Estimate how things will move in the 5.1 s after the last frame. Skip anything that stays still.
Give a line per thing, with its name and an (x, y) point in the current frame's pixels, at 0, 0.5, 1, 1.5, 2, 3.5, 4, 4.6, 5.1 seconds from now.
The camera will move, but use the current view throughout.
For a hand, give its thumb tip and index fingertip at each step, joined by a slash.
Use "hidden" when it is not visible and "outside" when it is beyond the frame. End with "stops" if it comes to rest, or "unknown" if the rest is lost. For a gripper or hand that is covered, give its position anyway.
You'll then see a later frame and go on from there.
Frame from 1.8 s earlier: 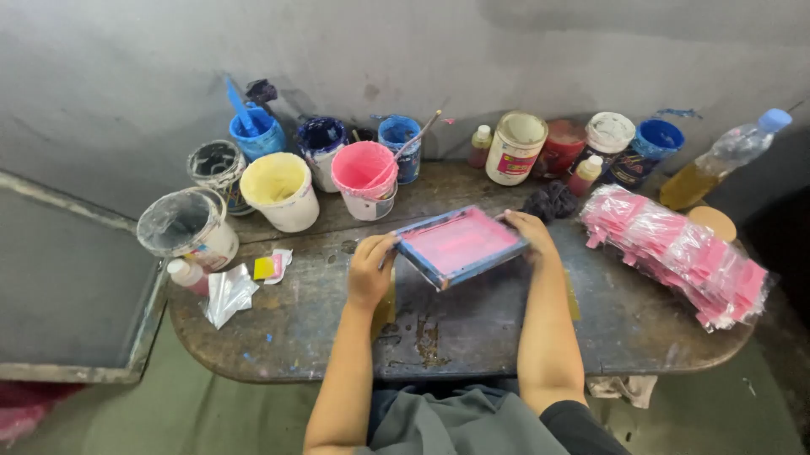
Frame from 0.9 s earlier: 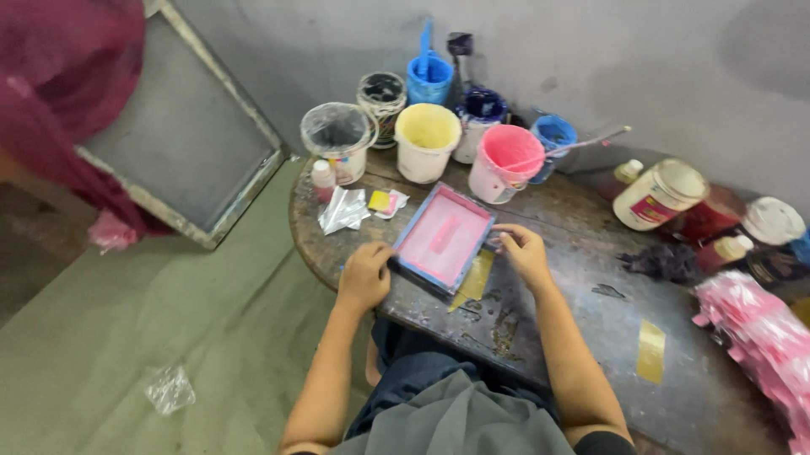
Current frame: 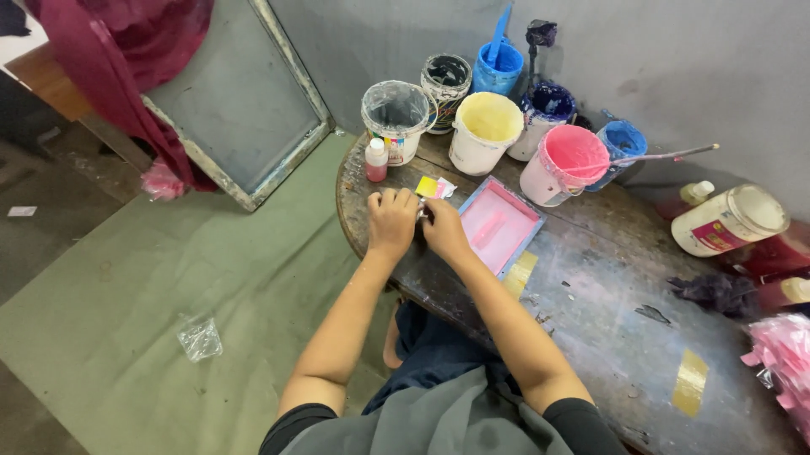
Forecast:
clear plastic sheet: (420, 209) (417, 207) (487, 215) (584, 247) (651, 258) (624, 268) (620, 257) (626, 257) (616, 255)
left hand: (418, 207)/(412, 204) (405, 209)/(406, 201) (414, 207)/(416, 183) (563, 261)/(557, 221) (590, 245)/(608, 234) (589, 239)/(608, 224) (586, 257)/(594, 244) (592, 239)/(591, 228) (597, 255)/(604, 241)
right hand: (424, 219)/(420, 209) (431, 217)/(424, 212) (529, 219)/(526, 223) (612, 256)/(608, 255) (683, 270)/(700, 270) (667, 286)/(667, 285) (688, 282)/(707, 279) (700, 279)/(695, 271) (662, 279)/(659, 273)

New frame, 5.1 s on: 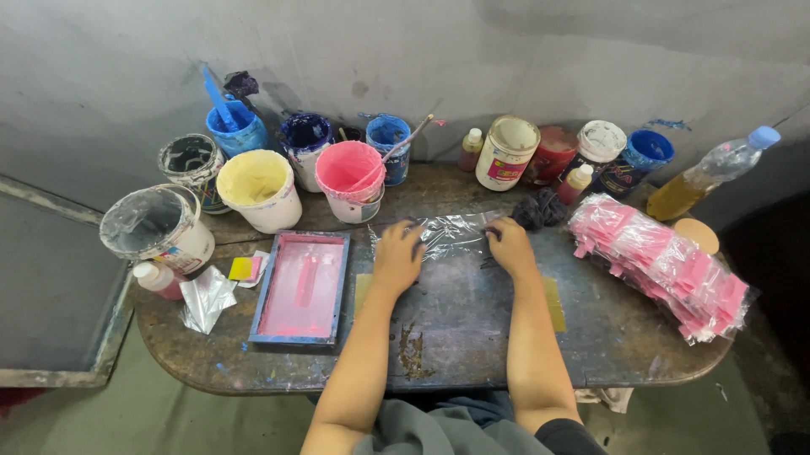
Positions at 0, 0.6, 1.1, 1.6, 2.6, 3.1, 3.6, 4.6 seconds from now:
clear plastic sheet: (442, 235) (432, 245) (430, 242) (452, 237) (425, 237) (422, 238) (421, 239) (387, 256)
left hand: (423, 247)/(423, 231) (425, 250)/(423, 232) (430, 251)/(419, 230) (411, 247)/(420, 237) (430, 251)/(421, 238) (425, 254)/(415, 233) (414, 259)/(405, 233) (336, 266)/(333, 268)
right hand: (489, 232)/(484, 228) (498, 227)/(496, 221) (492, 246)/(483, 231) (528, 207)/(528, 209) (502, 219)/(504, 209) (464, 245)/(461, 226) (460, 251)/(458, 229) (437, 244)/(432, 238)

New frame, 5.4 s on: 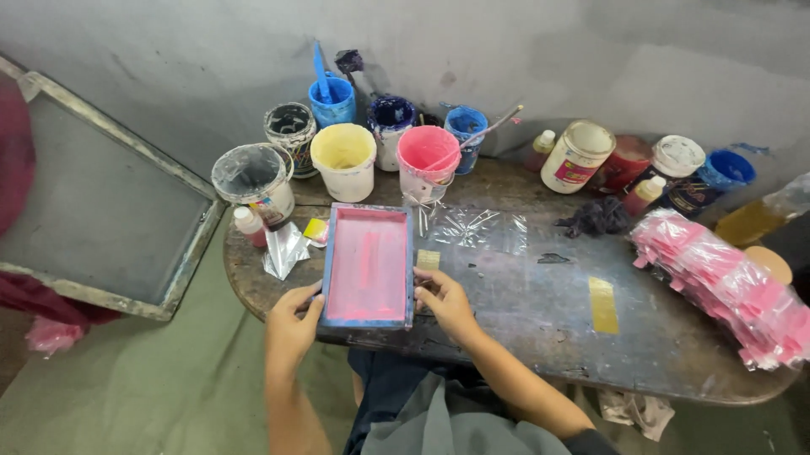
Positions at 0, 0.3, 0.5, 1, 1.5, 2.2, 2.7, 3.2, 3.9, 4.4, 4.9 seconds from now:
small blue screen-printing frame with pink mesh: (368, 265) (385, 273) (425, 269) (514, 225) (536, 215) (557, 218) (562, 218) (511, 226) (495, 233) (475, 236) (474, 233)
clear plastic sheet: (471, 227) (471, 227) (471, 227) (471, 227) (471, 227) (453, 214) (461, 213) (449, 202) stops
left hand: (322, 296)/(322, 284) (337, 307)/(336, 291) (383, 297)/(384, 285) (477, 242)/(473, 233) (492, 232)/(495, 221) (458, 242)/(456, 226) (470, 249)/(474, 233) (467, 221)/(470, 213) (459, 228)/(458, 216) (446, 232)/(438, 219) (443, 230)/(436, 218)
right hand: (417, 290)/(415, 271) (435, 297)/(430, 277) (467, 285)/(466, 273) (553, 235)/(550, 232) (564, 229)/(569, 223) (593, 235)/(597, 227) (598, 235)/(602, 227) (543, 235)/(546, 225) (527, 240)/(530, 234) (531, 233)/(526, 224) (516, 239)/(516, 228)

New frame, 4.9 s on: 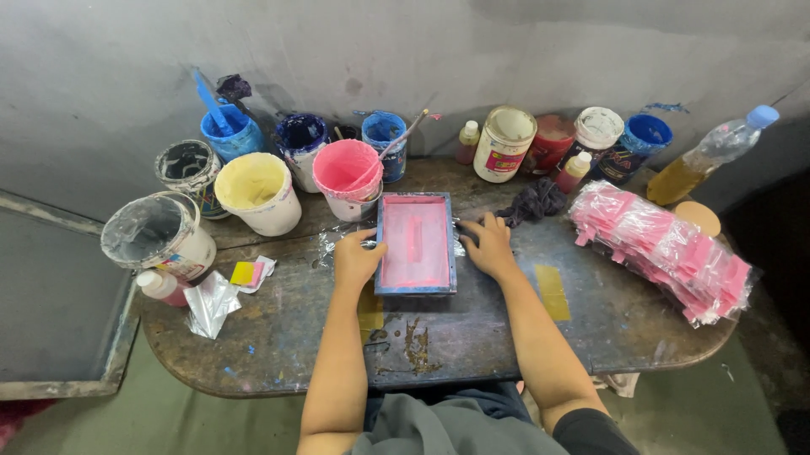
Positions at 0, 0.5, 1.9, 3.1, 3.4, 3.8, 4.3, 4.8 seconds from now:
small blue screen-printing frame with pink mesh: (415, 244) (421, 242) (456, 232) (451, 236) stops
left hand: (383, 246)/(375, 234) (389, 247)/(381, 234) (419, 250)/(414, 228) (416, 251)/(409, 229) (416, 252)/(411, 230) (400, 235)/(401, 225) (400, 235)/(402, 229) (354, 225)/(350, 216)
right hand: (462, 238)/(461, 226) (464, 237)/(462, 223) (489, 223)/(490, 211) (483, 225)/(483, 208) (483, 224)/(483, 209) (494, 218)/(489, 207) (430, 234)/(420, 229) (398, 179)/(404, 157)

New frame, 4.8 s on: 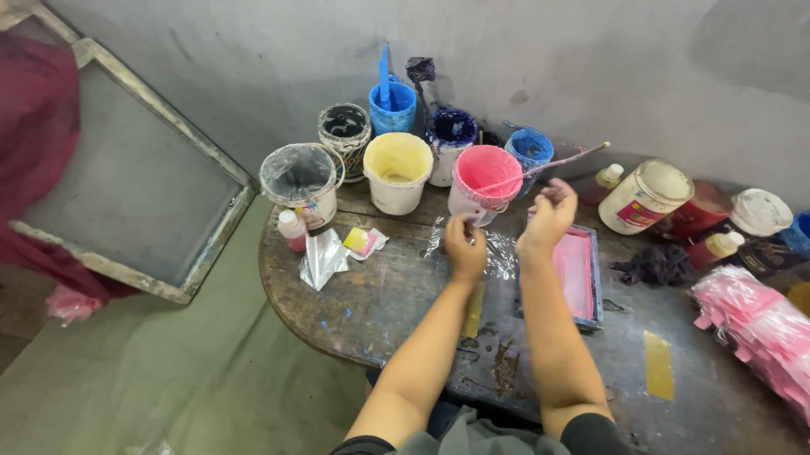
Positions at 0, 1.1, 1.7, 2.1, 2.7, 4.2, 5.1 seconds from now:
small yellow squeegee: (358, 240) (358, 240) (360, 235) (417, 212) (527, 238) (527, 253) (515, 258)
pink-stained white paper scrap: (377, 238) hidden hidden (403, 227) (507, 243) hidden (378, 234)
left hand: (475, 229)/(477, 220) (460, 221)/(442, 191) (449, 212)/(439, 191) (456, 209)/(449, 196) (495, 257)/(498, 226) (380, 228)/(365, 207) (510, 259)/(507, 244)
right hand: (537, 199)/(553, 180) (371, 227)/(363, 224) (359, 242)/(353, 222) (423, 204)/(415, 192) (544, 237)/(533, 226) (546, 249)/(537, 228) (593, 264)/(594, 248)

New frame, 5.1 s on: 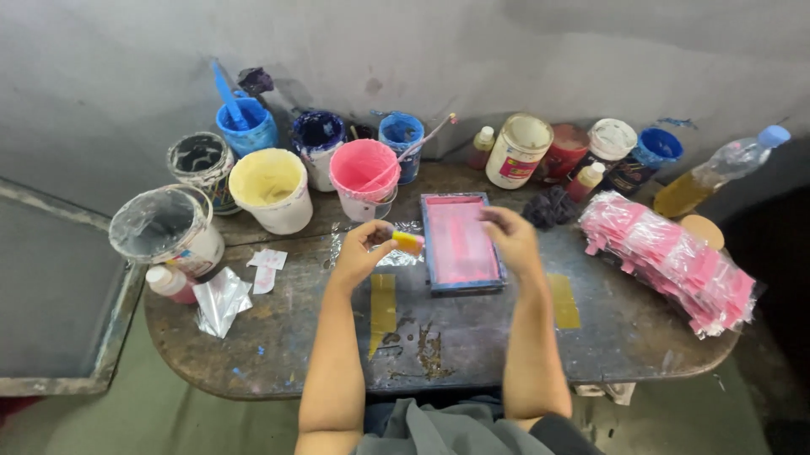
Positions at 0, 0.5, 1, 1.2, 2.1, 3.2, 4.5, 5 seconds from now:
small yellow squeegee: (406, 241) (462, 228) (494, 211) (487, 215) (496, 217) (490, 215) (497, 222) (491, 218)
dark crumpled rag: (551, 209) (543, 208) (548, 210) (533, 229) (548, 231) stops
left hand: (401, 244)/(396, 230) (452, 234)/(444, 227) (485, 220)/(478, 219) (482, 225)/(474, 223) (489, 231)/(480, 230) (480, 228)/(472, 227) (487, 234)/(480, 231) (479, 229)/(472, 228)
right hand: (483, 224)/(481, 209) (532, 229)/(528, 221) (532, 222)/(534, 216) (530, 221)/(531, 209) (499, 222)/(493, 222) (504, 222)/(498, 221) (509, 219)/(506, 219) (512, 218)/(511, 220)

